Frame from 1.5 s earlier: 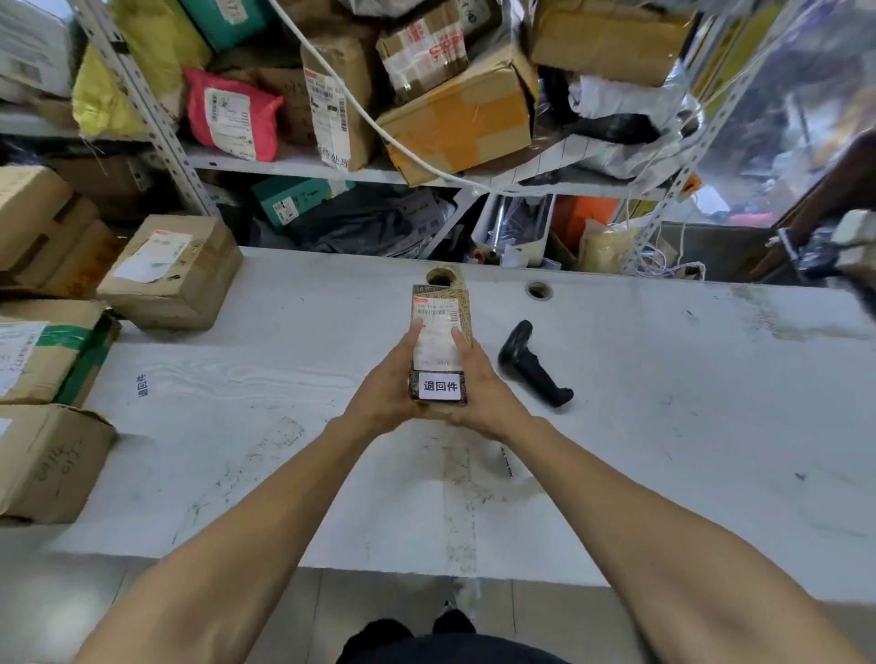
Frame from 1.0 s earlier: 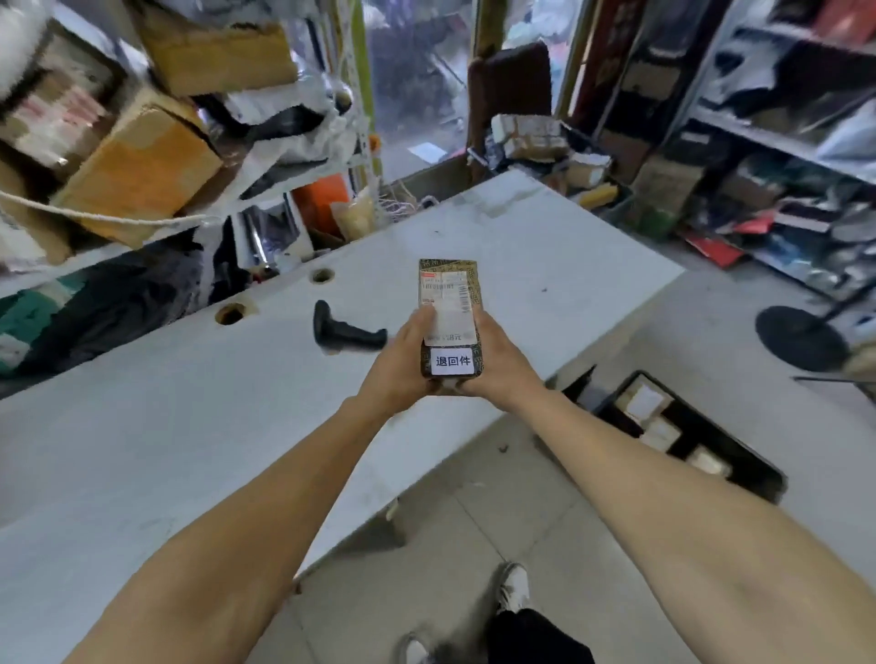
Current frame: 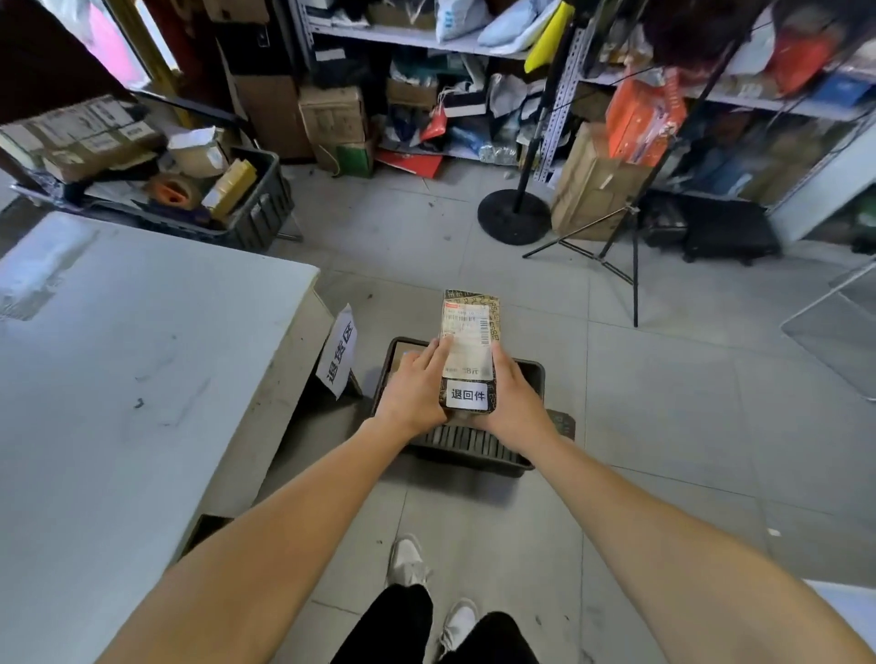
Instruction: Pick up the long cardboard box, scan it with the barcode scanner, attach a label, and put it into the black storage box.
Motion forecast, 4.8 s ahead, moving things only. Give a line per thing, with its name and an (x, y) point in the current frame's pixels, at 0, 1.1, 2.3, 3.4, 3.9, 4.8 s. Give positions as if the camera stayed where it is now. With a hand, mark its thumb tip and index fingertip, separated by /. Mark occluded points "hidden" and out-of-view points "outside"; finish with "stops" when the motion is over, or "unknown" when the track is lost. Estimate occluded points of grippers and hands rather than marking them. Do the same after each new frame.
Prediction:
long patterned cardboard box: (469, 352) (515, 387) (515, 394) (515, 395) (508, 391) (513, 398)
left hand: (465, 411)/(445, 335) (513, 415)/(507, 377) (506, 417)/(510, 386) (512, 419)/(507, 389) (504, 414)/(500, 386) (505, 423)/(503, 389)
right hand: (451, 413)/(494, 338) (503, 412)/(529, 380) (509, 415)/(527, 391) (505, 419)/(522, 390) (497, 415)/(513, 389) (507, 422)/(519, 393)

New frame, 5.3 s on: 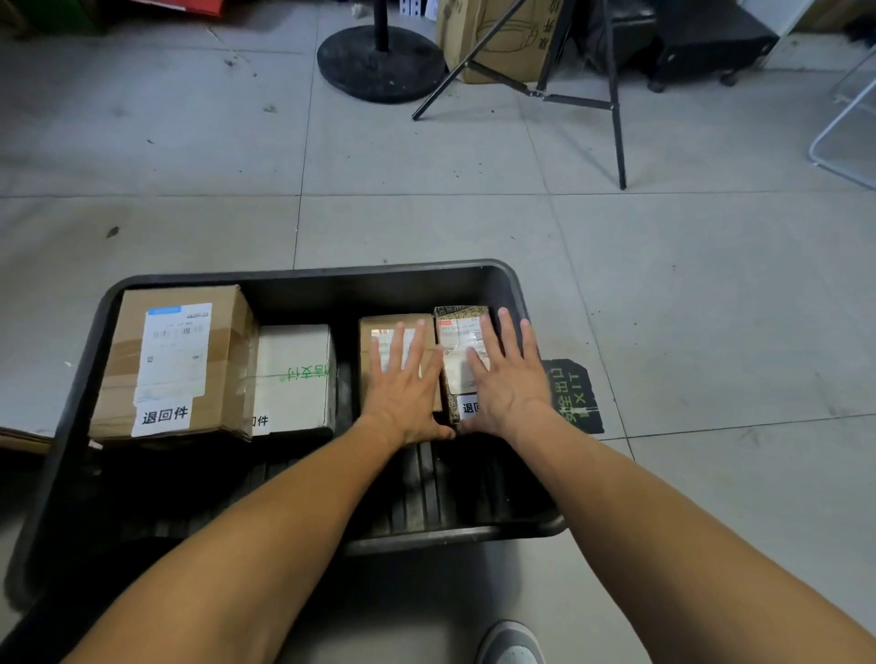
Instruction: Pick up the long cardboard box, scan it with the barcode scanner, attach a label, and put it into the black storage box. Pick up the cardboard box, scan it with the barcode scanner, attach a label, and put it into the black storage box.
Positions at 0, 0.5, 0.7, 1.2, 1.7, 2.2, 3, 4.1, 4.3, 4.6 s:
left hand: (458, 425)/(434, 338) (345, 125)/outside unknown
right hand: (454, 420)/(471, 337) (603, 96)/outside unknown

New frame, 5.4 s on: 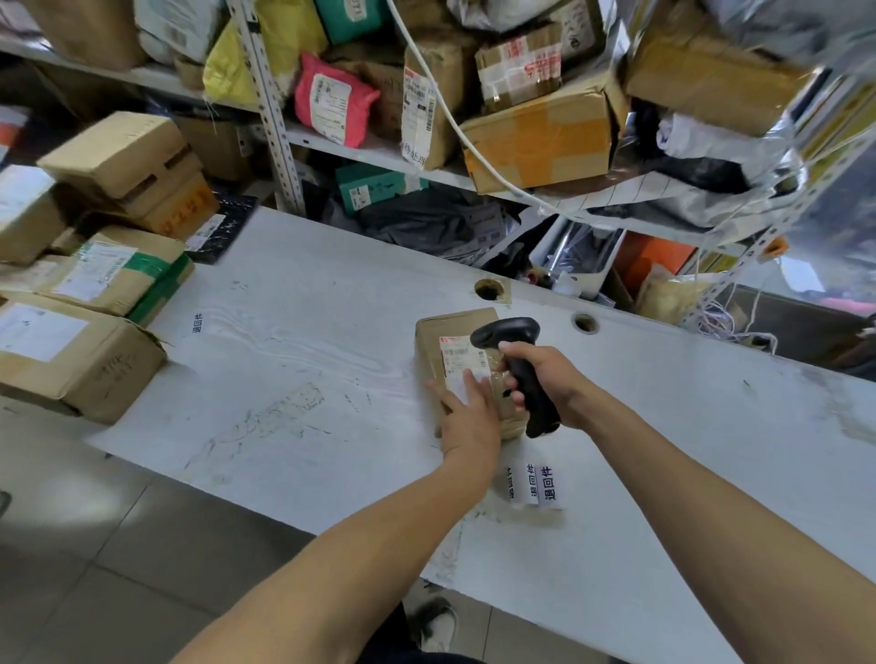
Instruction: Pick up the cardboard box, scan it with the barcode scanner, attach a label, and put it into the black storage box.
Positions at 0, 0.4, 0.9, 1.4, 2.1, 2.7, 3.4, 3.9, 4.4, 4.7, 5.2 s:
black barcode scanner: (523, 370) (517, 370) (546, 361) (557, 387) (560, 399) stops
left hand: (459, 427)/(477, 374) (460, 424)/(477, 375) (449, 421)/(469, 368) (430, 409)/(456, 357) (504, 488)/(514, 471) (500, 485)/(501, 452) (520, 473)/(520, 472) (513, 479)/(515, 482) (513, 471)/(514, 470) (502, 459)/(501, 462) (513, 455)/(497, 453)
right hand: (496, 346)/(498, 370) (491, 346)/(495, 371) (522, 357)/(531, 361) (553, 413)/(570, 391) (570, 502)/(579, 491) (526, 491)/(534, 475) (536, 484)/(531, 459) (531, 491)/(525, 483) (537, 490)/(528, 475) (521, 487)/(526, 475) (565, 470)/(557, 460)

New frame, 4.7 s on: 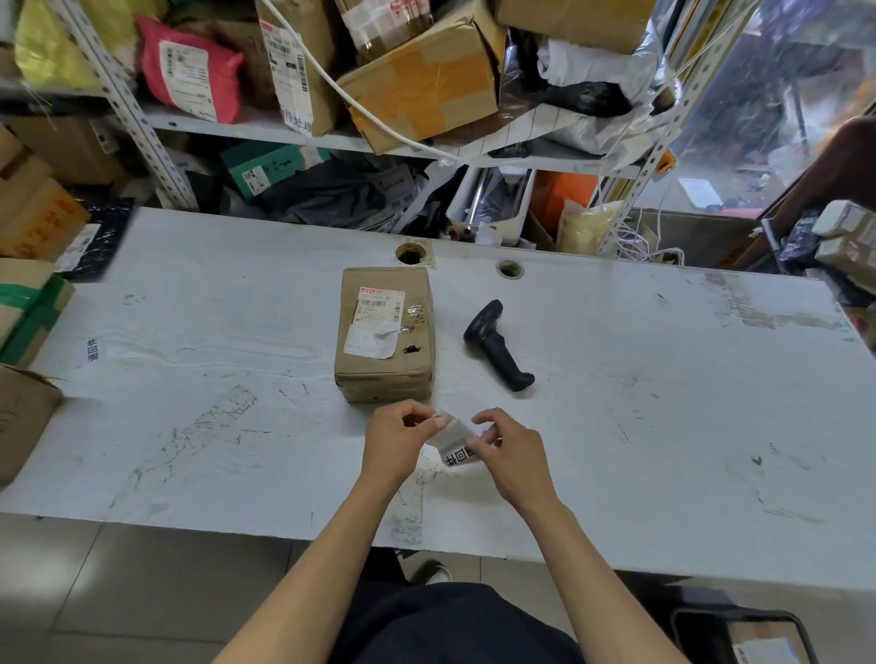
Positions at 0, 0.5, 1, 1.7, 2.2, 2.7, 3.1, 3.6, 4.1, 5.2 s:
cardboard box with a hole and torn shipping label: (385, 333) (385, 333) (385, 333) (385, 333) (385, 333) (384, 332) (382, 329) (570, 323) outside outside
curled strip of white labels: (465, 444) (493, 433) (486, 447) stops
white label with black characters: hidden (466, 440) (447, 410) (376, 365) (364, 365) (367, 365) (362, 362) (545, 365) outside outside
left hand: (444, 415)/(443, 419) (450, 408)/(436, 410) (415, 418)/(419, 397) (367, 354)/(362, 356) (361, 356)/(336, 343) (344, 391)/(342, 303) (351, 391)/(353, 287) (518, 387)/(554, 267) outside outside
right hand: (467, 437)/(470, 425) (504, 411)/(496, 403) (458, 395)/(457, 392) (390, 355)/(394, 357) (387, 361)/(382, 361) (399, 354)/(412, 299) (404, 396)/(398, 295) (576, 407)/(626, 298) outside outside

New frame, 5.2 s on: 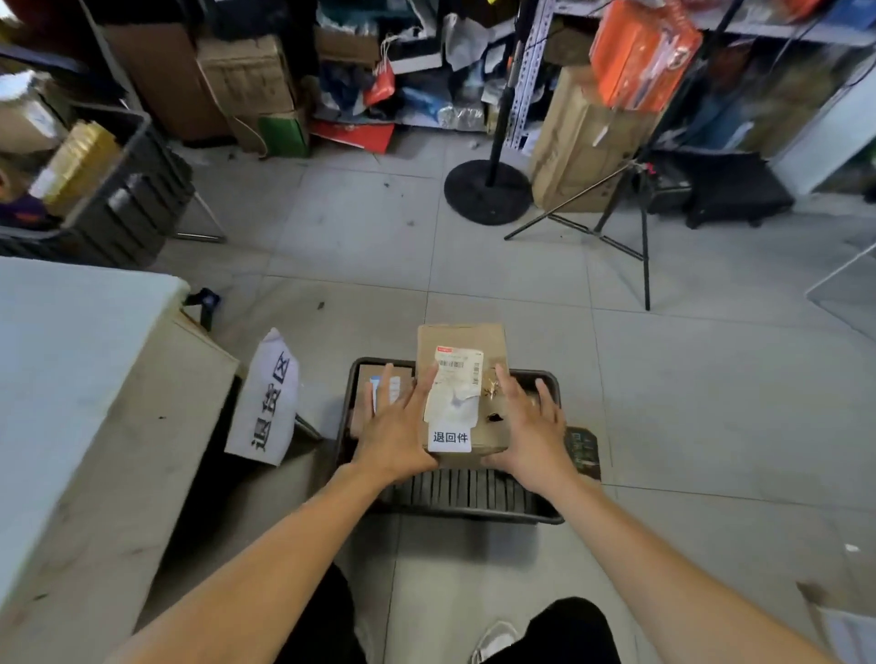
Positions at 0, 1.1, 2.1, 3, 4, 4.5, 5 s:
cardboard box with a hole and torn shipping label: (461, 390) (437, 413) outside hidden hidden hidden hidden
white label with black characters: (450, 438) (426, 444) hidden hidden hidden hidden hidden
left hand: (452, 455)/(429, 357) (424, 451)/(422, 402) unknown
right hand: (473, 454)/(505, 361) (444, 456)/(456, 406) unknown

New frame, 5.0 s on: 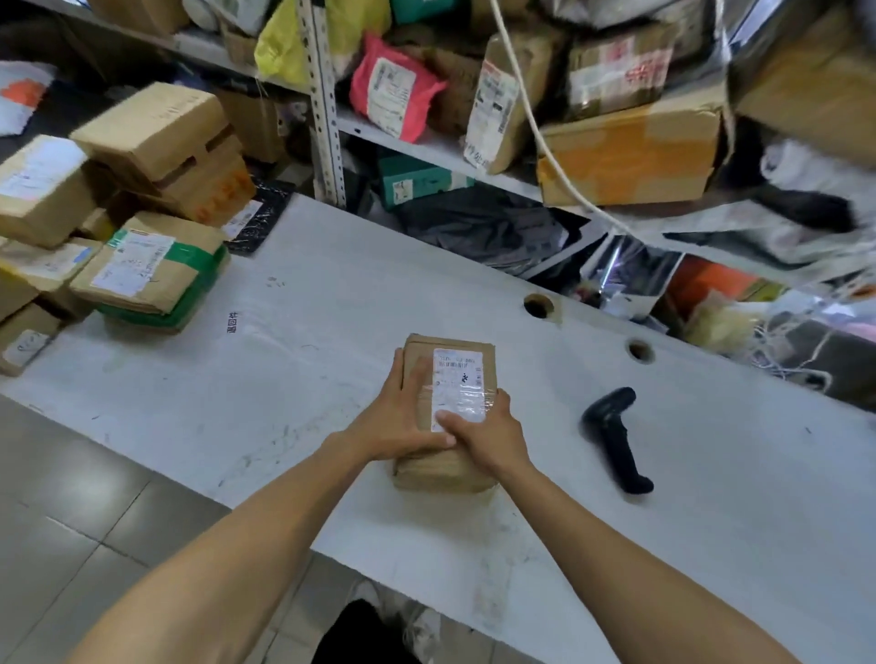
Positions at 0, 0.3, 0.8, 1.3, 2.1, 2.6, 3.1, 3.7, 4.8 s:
taped cardboard box with white shipping label: (448, 408) (485, 405) (541, 404) (567, 409) (566, 411) (555, 405) (569, 410) stops
black barcode scanner: (616, 440) (616, 440) (614, 427) (663, 404) (668, 395) (640, 406) (661, 433) stops
curled strip of white labels: (579, 549) (579, 549) (579, 549) (579, 549) (579, 549) (579, 549) (579, 549) (588, 542) (619, 525)
left hand: (457, 438)/(429, 345) (495, 436)/(456, 346) (546, 434)/(502, 339) (579, 431)/(519, 357) (580, 429)/(519, 359) (551, 423)/(519, 336) (585, 480)/(589, 455) (579, 547)/(592, 537) (610, 531)/(614, 511)
right hand: (443, 414)/(481, 397) (505, 400)/(526, 405) (613, 448)/(625, 434) (654, 381)/(644, 401) (647, 360)/(637, 390) (619, 427)/(633, 417) (651, 521)/(642, 513) (619, 560)/(621, 529) (624, 545)/(629, 524)

